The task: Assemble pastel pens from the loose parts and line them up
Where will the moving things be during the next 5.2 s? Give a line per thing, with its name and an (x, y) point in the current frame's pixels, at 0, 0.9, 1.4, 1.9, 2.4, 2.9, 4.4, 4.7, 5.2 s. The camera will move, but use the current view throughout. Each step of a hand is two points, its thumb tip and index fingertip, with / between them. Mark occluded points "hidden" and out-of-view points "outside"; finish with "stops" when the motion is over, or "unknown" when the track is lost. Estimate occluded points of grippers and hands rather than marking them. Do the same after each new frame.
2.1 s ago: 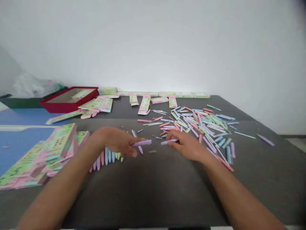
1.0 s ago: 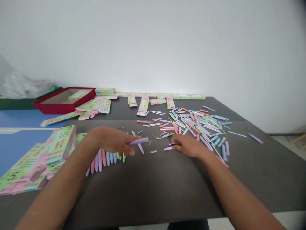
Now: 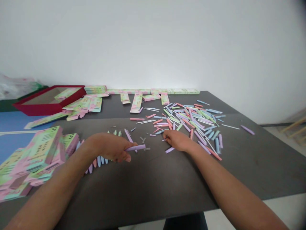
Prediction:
purple pen barrel: (136, 148) (139, 152) (140, 154) (135, 147) stops
small purple pen plunger: (164, 140) (152, 135) (152, 136) (152, 142) (150, 143) (153, 144) (153, 144) (155, 145) (156, 146)
left hand: (128, 160)/(137, 151) (128, 163)/(138, 156) (131, 166)/(138, 157) (127, 160)/(134, 152) stops
right hand: (167, 140)/(165, 141) (155, 137)/(154, 135) (155, 137)/(155, 136) (158, 139)/(156, 140) (153, 146)/(150, 144) (168, 129)/(167, 130) (159, 144)/(151, 140) (159, 145)/(152, 143) (161, 145)/(155, 144)

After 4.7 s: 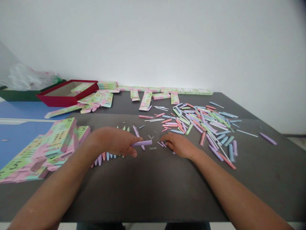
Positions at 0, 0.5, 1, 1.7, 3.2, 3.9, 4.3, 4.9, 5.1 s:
purple pen barrel: (143, 143) (144, 144) (144, 146) (145, 148) (146, 148) (146, 150) (146, 150) (144, 146) (143, 145)
small purple pen plunger: (164, 144) (165, 146) (168, 149) (162, 142) stops
left hand: (134, 155)/(141, 146) (134, 155)/(140, 148) (134, 157)/(141, 147) (135, 159)/(142, 149) (136, 160)/(142, 148) (136, 162)/(142, 150) (136, 161)/(142, 150) (135, 157)/(142, 146) (134, 156)/(141, 145)
right hand: (167, 144)/(160, 142) (169, 145)/(162, 143) (172, 148)/(170, 148) (166, 141)/(163, 143) (167, 141)/(168, 142) (163, 145)/(162, 145) (172, 137)/(170, 135) (172, 138)/(171, 139) (171, 142)/(169, 143)

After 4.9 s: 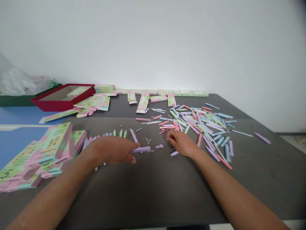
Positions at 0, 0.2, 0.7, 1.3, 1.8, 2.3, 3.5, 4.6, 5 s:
purple pen barrel: (141, 149) (141, 148) (138, 145) (138, 144) (139, 145) (138, 145) (136, 143) (140, 148) (140, 150)
left hand: (132, 161)/(140, 149) (132, 160)/(139, 148) (131, 156)/(138, 142) (130, 155)/(138, 141) (130, 157)/(138, 144) (130, 157)/(138, 146) (128, 155)/(136, 145) (129, 161)/(138, 150) (130, 162)/(137, 152)
right hand: (169, 140)/(169, 141) (169, 144)/(166, 145) (168, 144)/(167, 143) (165, 147)/(165, 146) (163, 149)/(163, 149) (166, 144)/(162, 144) (160, 141)/(157, 137) (159, 143)/(162, 143) (157, 149)/(159, 147)

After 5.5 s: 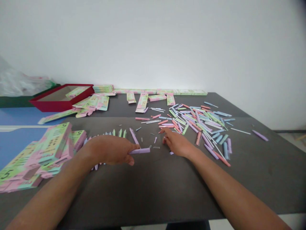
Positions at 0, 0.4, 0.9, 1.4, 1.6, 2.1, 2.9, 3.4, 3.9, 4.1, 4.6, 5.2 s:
purple pen barrel: (141, 151) (141, 151) (141, 152) (142, 152) (142, 152) (142, 152) (143, 154) (143, 153) (144, 155) stops
left hand: (130, 162)/(136, 152) (130, 163)/(138, 152) (131, 163)/(139, 152) (131, 163)/(139, 152) (132, 163)/(138, 152) (132, 164)/(138, 153) (132, 165)/(139, 153) (132, 166)/(139, 153) (133, 167)/(140, 155) stops
right hand: (167, 140)/(161, 134) (166, 145)/(164, 141) (165, 148)/(165, 148) (164, 147)/(164, 147) (164, 147)/(164, 147) (164, 146)/(164, 147) (164, 147)/(164, 147) (163, 148)/(163, 148) (163, 148)/(162, 148) (162, 148)/(163, 148) (167, 146)/(166, 146) (176, 128)/(175, 129)

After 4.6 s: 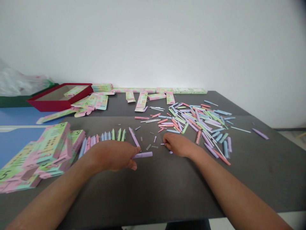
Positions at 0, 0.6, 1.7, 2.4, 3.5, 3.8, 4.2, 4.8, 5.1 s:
small purple pen plunger: (163, 144) (164, 143) (164, 143) (167, 138) (165, 139) (164, 139) stops
right hand: (166, 145)/(165, 145) (176, 127)/(175, 128) (168, 138)/(166, 138) (171, 139)/(172, 140) (170, 137)/(168, 139) (169, 139)/(169, 139) (167, 138)/(167, 140) stops

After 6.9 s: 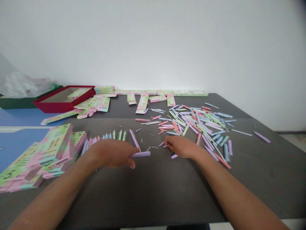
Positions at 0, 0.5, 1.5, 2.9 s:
small purple pen plunger: (165, 146) (160, 148) (159, 148) (157, 145)
right hand: (170, 146)/(167, 146) (164, 149)/(162, 148) (162, 149)/(161, 148) (163, 146)/(160, 146)

